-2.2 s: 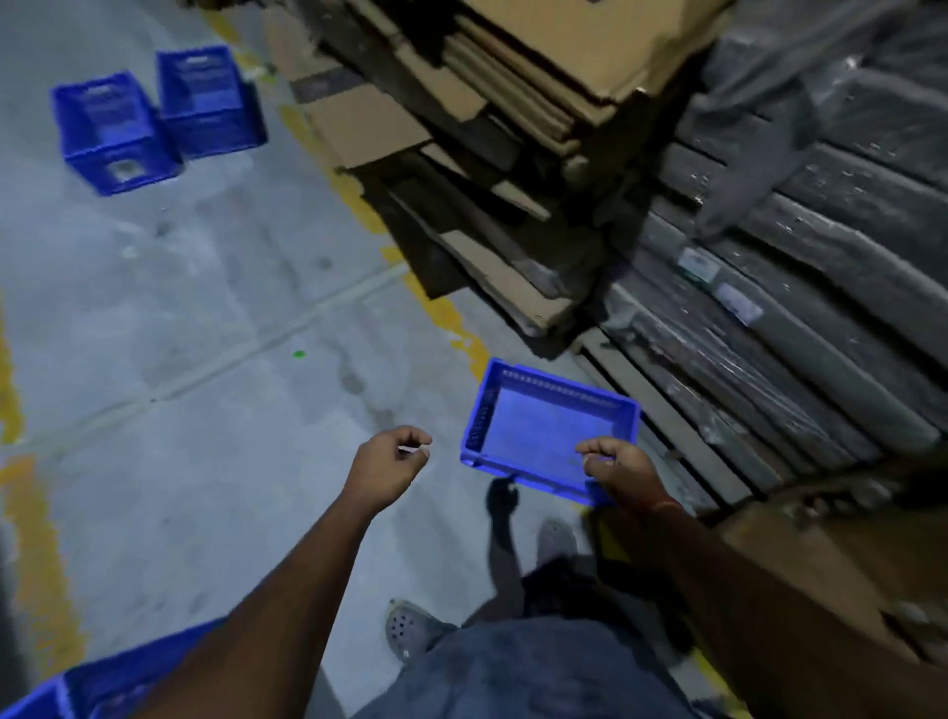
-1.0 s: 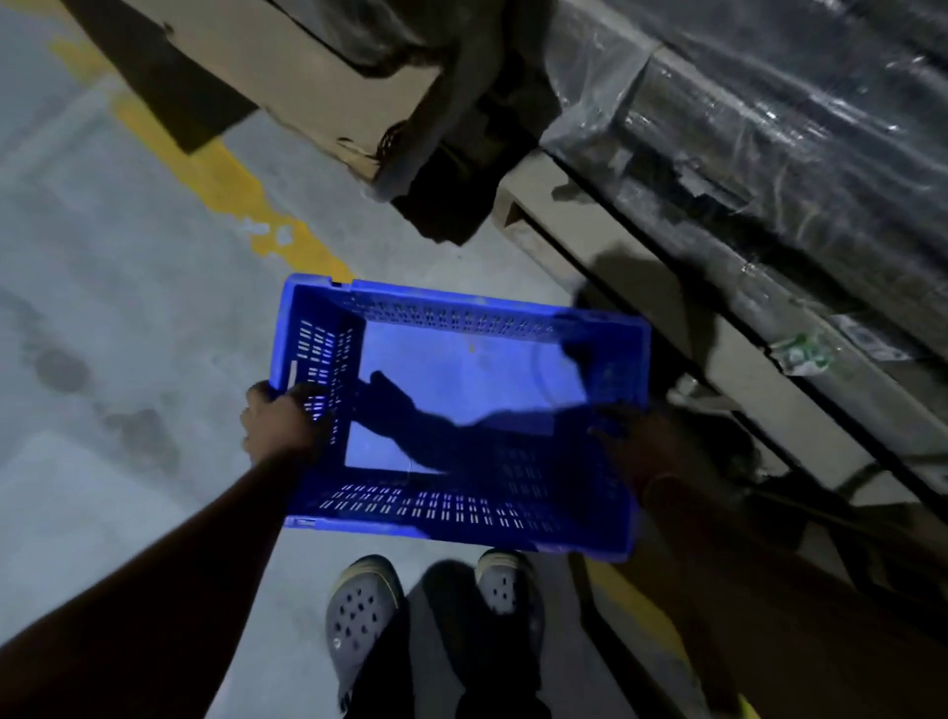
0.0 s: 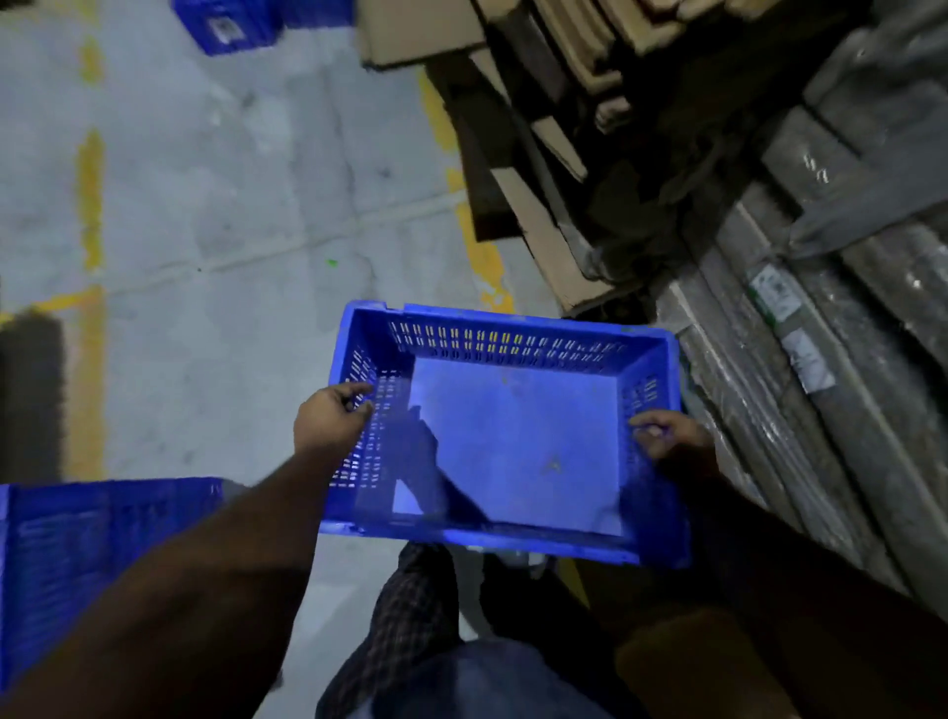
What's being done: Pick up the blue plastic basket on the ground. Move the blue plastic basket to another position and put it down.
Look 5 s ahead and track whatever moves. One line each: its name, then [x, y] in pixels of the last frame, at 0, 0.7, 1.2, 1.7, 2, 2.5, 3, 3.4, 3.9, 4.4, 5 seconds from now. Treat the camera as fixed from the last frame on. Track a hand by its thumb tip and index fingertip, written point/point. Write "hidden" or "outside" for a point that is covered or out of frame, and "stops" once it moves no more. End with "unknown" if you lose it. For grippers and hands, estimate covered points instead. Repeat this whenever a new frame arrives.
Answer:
blue plastic basket with solid bottom: [507, 434] [309, 462] [71, 545] outside outside outside outside outside outside outside outside
left hand: [369, 407]/[371, 394] [152, 550]/[149, 544] outside outside outside outside outside outside outside outside outside
right hand: [639, 440]/[633, 433] [424, 355]/[419, 352] [155, 380]/[143, 379] outside outside outside outside outside outside outside outside

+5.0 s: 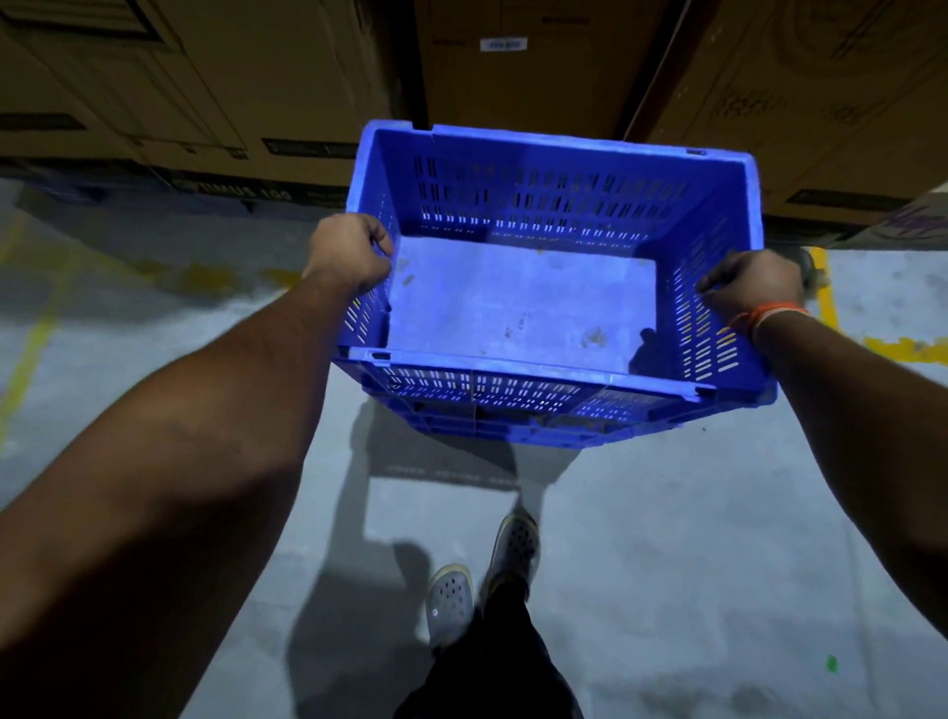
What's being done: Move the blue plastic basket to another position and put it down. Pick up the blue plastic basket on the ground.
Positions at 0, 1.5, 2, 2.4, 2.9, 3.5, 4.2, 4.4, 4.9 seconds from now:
blue plastic basket with solid bottom: [551, 282] [546, 281] [541, 282] [534, 284] [583, 297] stops
left hand: [376, 266]/[384, 258] [381, 276]/[384, 273] [387, 273]/[383, 266] [419, 278]/[402, 243] outside outside outside outside outside
right hand: [708, 296]/[701, 286] [719, 299]/[708, 292] [713, 289]/[709, 283] [755, 327]/[784, 282] outside outside outside outside outside

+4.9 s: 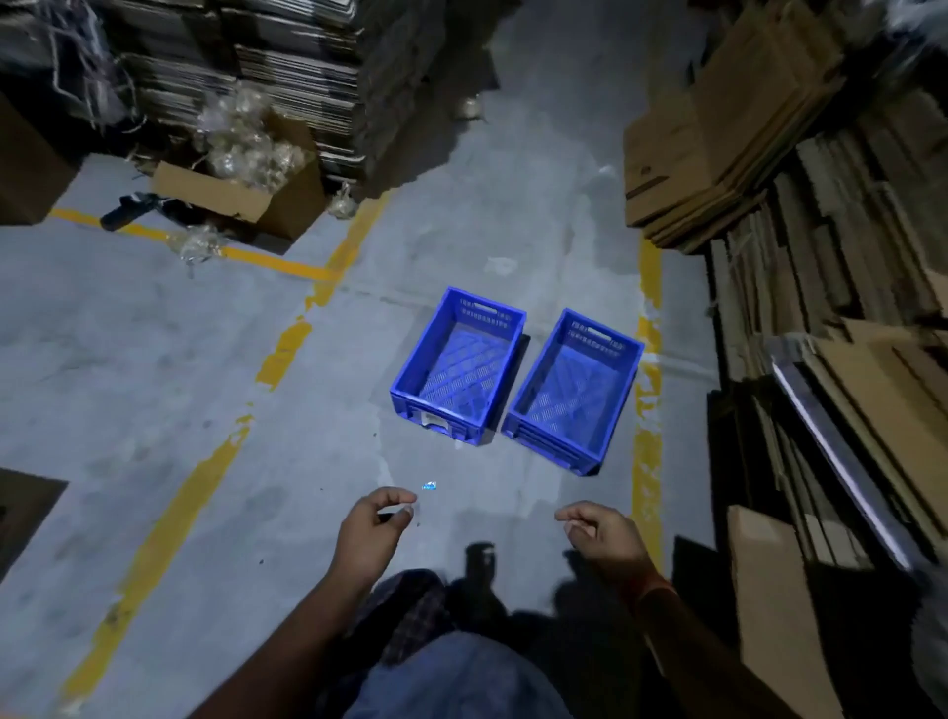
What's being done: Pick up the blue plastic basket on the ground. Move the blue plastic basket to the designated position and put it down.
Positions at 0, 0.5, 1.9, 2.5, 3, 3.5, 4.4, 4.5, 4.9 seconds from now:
blue plastic basket with lattice bottom: [461, 365] [461, 365] [463, 371] [422, 366] [313, 545] outside hidden hidden hidden
left hand: [407, 515]/[416, 504] [438, 390]/[440, 383] [430, 400]/[425, 398] [368, 442]/[359, 439] outside outside unknown
right hand: [572, 533]/[557, 528] [543, 395]/[530, 389] [493, 315]/[489, 316] [456, 284]/[448, 289] [300, 404]/[294, 413] outside unknown

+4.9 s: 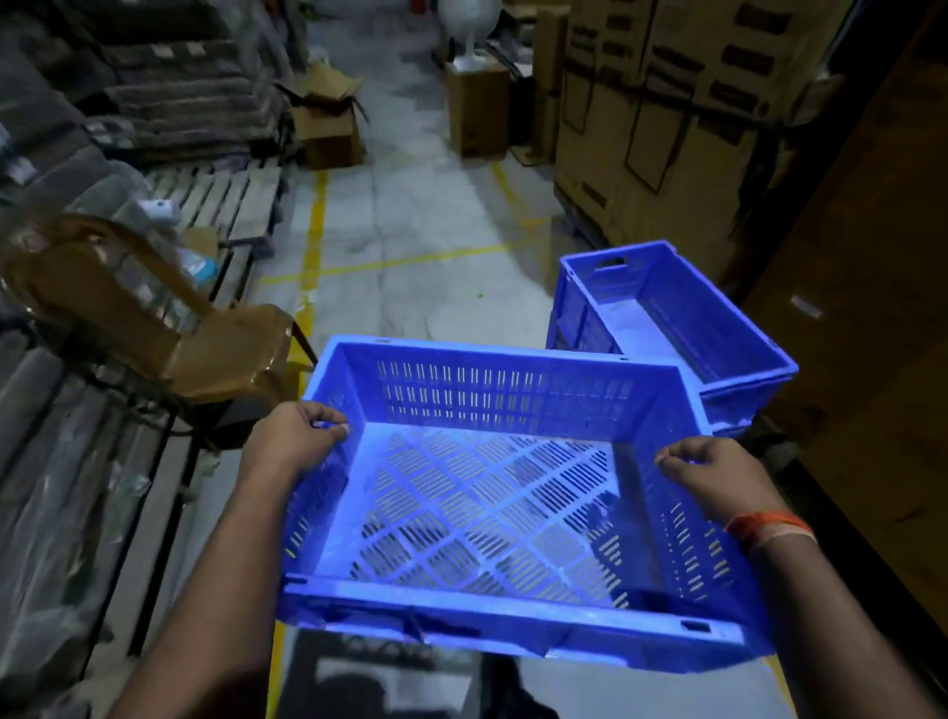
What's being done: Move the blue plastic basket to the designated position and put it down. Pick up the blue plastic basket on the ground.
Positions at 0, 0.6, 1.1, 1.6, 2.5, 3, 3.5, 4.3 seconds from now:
blue plastic basket with lattice bottom: [511, 500] [492, 295] [580, 246] [677, 254] stops
left hand: [348, 431]/[342, 434] [405, 244]/[402, 244] [541, 170]/[540, 168] [642, 187]/[645, 186] [632, 209]/[640, 205] stops
right hand: [658, 460]/[662, 468] [602, 288]/[602, 296] [680, 282]/[678, 288] [770, 296]/[766, 303] [732, 316]/[740, 313] stops

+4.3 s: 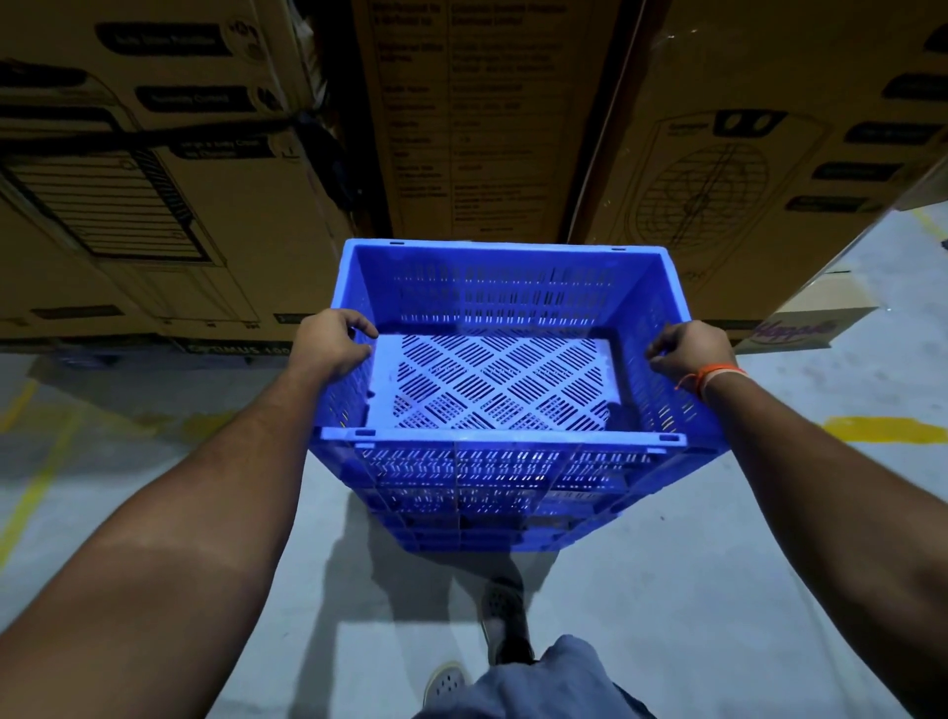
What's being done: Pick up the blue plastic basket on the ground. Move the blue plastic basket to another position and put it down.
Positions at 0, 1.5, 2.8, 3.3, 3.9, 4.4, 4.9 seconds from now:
left hand: [370, 348]/[371, 339] [374, 386]/[367, 364] outside outside outside outside outside
right hand: [653, 365]/[651, 361] [709, 425]/[709, 407] outside outside outside outside outside

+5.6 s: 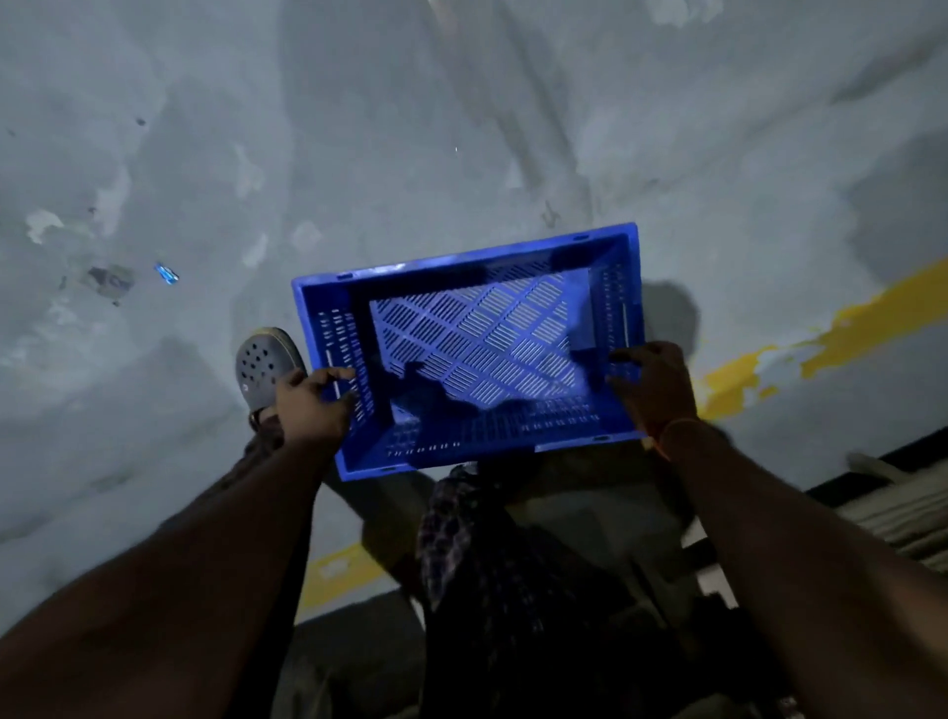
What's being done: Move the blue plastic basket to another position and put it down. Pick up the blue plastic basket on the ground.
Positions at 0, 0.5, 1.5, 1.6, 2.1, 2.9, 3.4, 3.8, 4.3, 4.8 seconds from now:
blue plastic basket with lattice bottom: [477, 350] [481, 335] outside outside outside outside outside outside outside outside
left hand: [359, 393]/[353, 380] [346, 372]/[349, 359] unknown
right hand: [611, 389]/[619, 366] [616, 349]/[611, 335] unknown

